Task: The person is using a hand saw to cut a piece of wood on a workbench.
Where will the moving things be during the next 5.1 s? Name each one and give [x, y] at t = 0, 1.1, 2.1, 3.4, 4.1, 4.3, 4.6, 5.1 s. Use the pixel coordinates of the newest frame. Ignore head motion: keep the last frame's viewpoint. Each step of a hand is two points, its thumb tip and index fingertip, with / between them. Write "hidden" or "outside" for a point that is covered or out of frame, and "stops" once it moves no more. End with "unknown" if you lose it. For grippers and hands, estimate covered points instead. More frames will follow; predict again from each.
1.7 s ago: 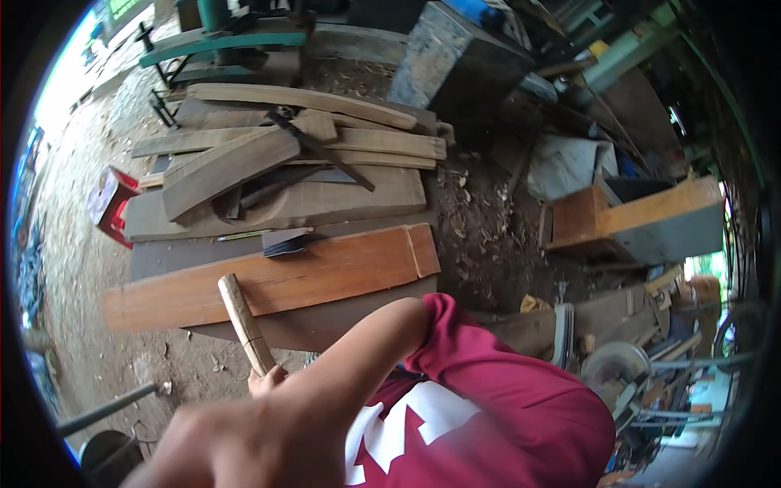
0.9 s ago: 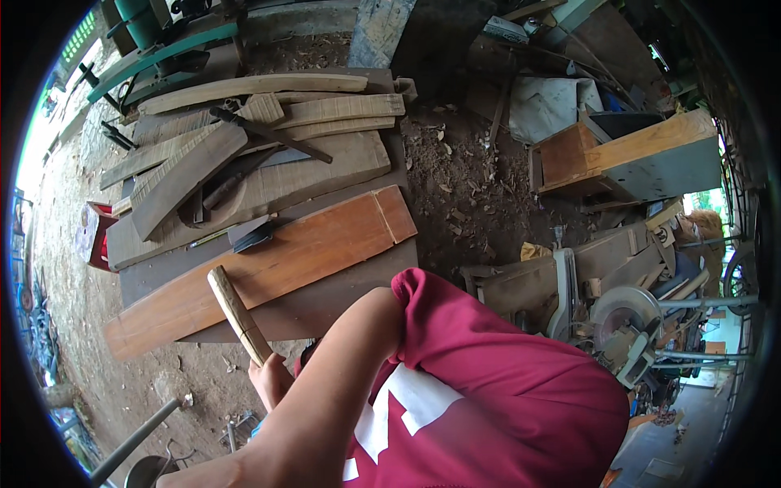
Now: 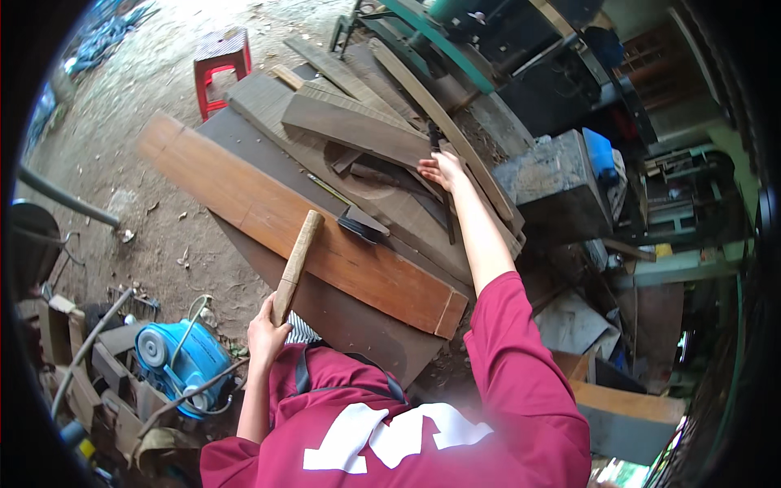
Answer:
hand saw with black handle: [444, 185] [408, 200] [440, 327] [419, 337] [415, 353] [427, 337] [410, 369] [408, 370]
long orange-brown plank: [293, 234] [293, 234] [293, 234] [309, 258] [323, 264] [336, 271] stops
short pale wooden stick: [297, 266] [332, 231] [409, 194] [427, 205] stops
left hand: [287, 326]/[273, 293] [317, 241]/[324, 210] [373, 196]/[381, 174] [387, 287]/[395, 278] [385, 290]/[396, 277] [394, 284]/[404, 266] unknown
right hand: [436, 151]/[431, 153] [365, 184]/[365, 178] [422, 352]/[417, 346] [403, 373]/[395, 380] [400, 387]/[393, 397] [408, 372]/[401, 382] [394, 403]/[389, 413] [392, 401]/[386, 409]

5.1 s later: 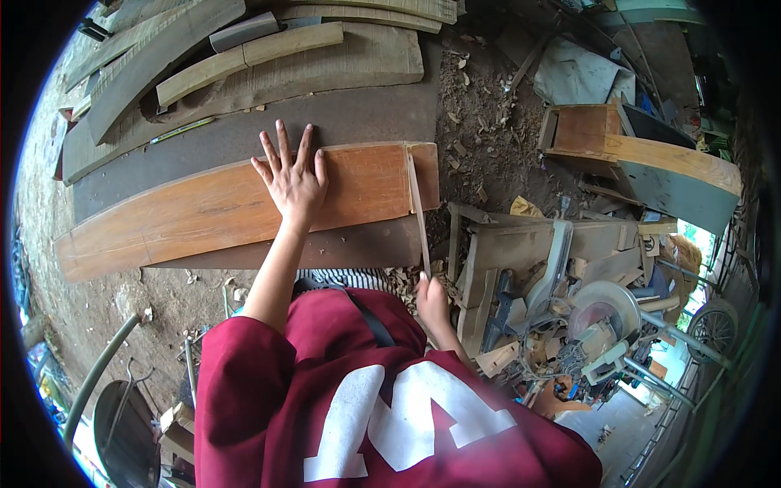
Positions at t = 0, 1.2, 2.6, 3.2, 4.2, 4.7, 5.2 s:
hand saw with black handle: [421, 222] [431, 251] [359, 255] [446, 352] [424, 186] [411, 182] [405, 181]
right hand: [421, 272]/[422, 283] [442, 308]/[442, 321] [441, 310]/[447, 297] [543, 296]/[556, 271] [419, 239]/[417, 249] [415, 232]/[414, 243] [413, 233]/[413, 243]

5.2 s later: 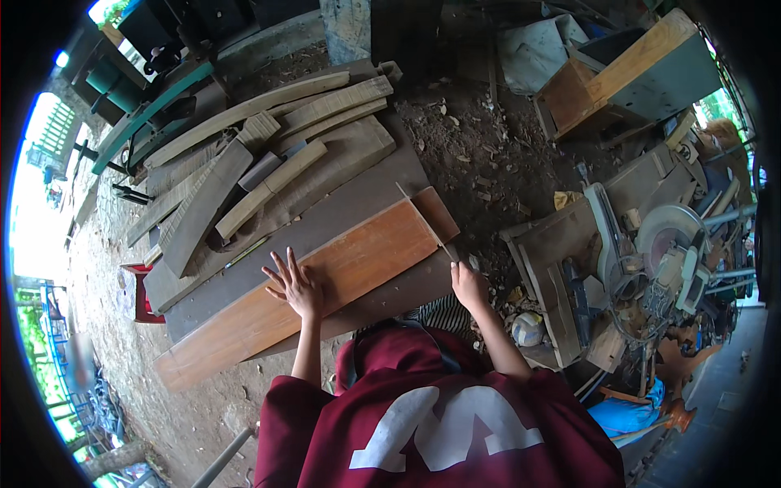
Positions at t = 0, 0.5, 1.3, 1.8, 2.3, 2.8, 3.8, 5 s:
hand saw with black handle: [428, 227] [433, 226] [433, 238] [464, 212] [453, 207] [453, 213] [460, 208] [463, 208]
long orange-brown plank: [317, 281] [317, 281] [311, 292] [340, 270] [360, 245] [375, 247] stops
left hand: [304, 268]/[288, 250] [311, 268]/[293, 252] [355, 308]/[360, 275] [373, 288]/[378, 258] [401, 197]/[390, 173] [400, 197]/[386, 177] [403, 189]/[391, 180] [402, 187]/[392, 177]
right hand: [454, 264]/[459, 273] [449, 265]/[453, 274] [454, 273]/[462, 287] [482, 253]/[488, 267] [475, 251]/[478, 262] [477, 253]/[480, 267] [482, 247]/[484, 261] [478, 240]/[484, 253]

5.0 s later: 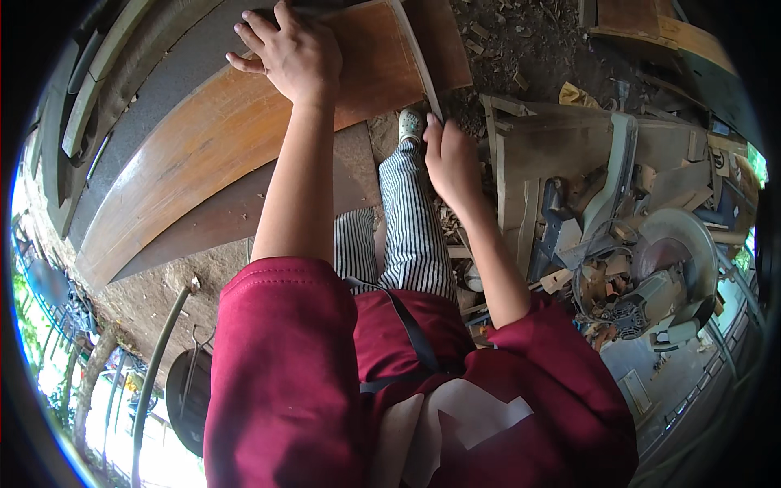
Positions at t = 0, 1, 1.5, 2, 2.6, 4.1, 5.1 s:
hand saw with black handle: [420, 63] [442, 108] [433, 87] [440, 81] [435, 83] [442, 95] [447, 102]
right hand: [430, 125]/[436, 145] [439, 166]/[441, 186] [440, 151]/[439, 174] [439, 146]/[439, 168] [433, 124]/[437, 152] [445, 161]/[450, 186] [449, 181]/[451, 202]

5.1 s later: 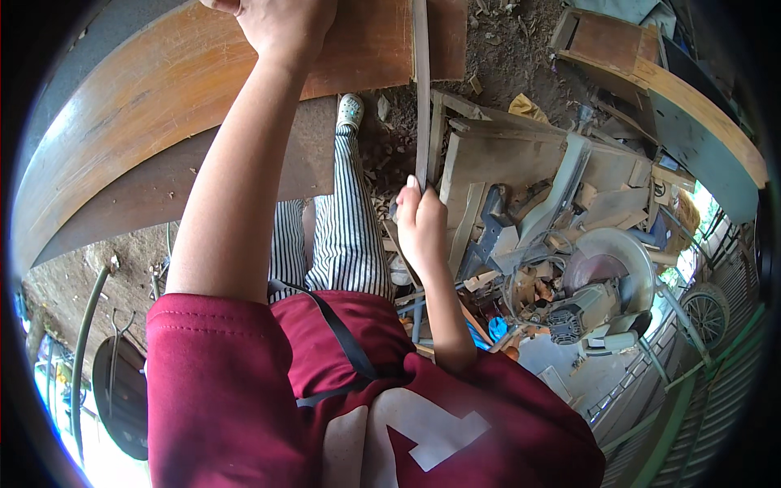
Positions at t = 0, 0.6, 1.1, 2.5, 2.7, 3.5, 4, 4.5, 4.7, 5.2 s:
hand saw with black handle: [422, 91] [419, 65] [416, 72] [403, 73] [404, 85] [377, 77] [330, 27] outside [352, 80] [385, 123]
right hand: [408, 175]/[405, 198] [403, 114]/[399, 140] [395, 118]/[389, 144] [382, 118]/[383, 120] [387, 129]/[387, 132] [372, 122]/[374, 127] [353, 105]/[365, 99] [341, 72]/[353, 69] [356, 121]/[362, 121] [375, 171]/[374, 177]

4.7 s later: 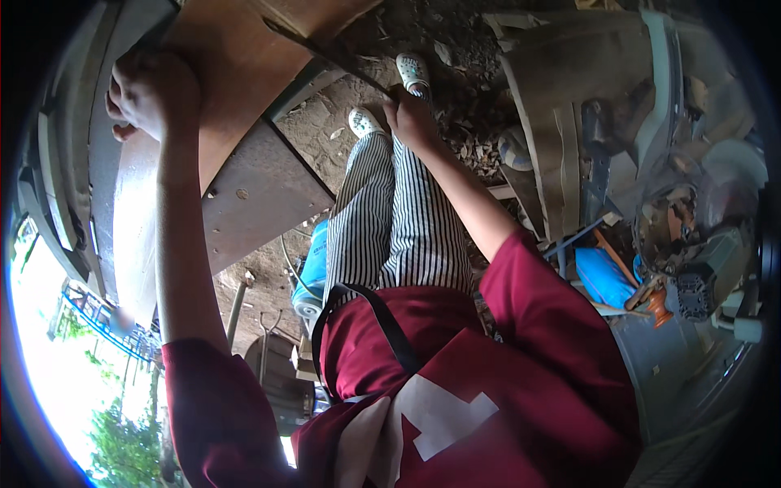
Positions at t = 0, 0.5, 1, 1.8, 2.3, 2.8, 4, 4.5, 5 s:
hand saw with black handle: [336, 59] [416, 75] [369, 29] [357, 52] [371, 64] [345, 27] [356, 35] [355, 49] [371, 58]
right hand: [368, 95]/[377, 90] [430, 132]/[436, 137] [362, 102]/[359, 106] [381, 114]/[391, 128] [387, 131]/[398, 150] [349, 73]/[377, 101] [369, 86]/[389, 115] [389, 130]/[407, 152] [401, 144]/[414, 159]

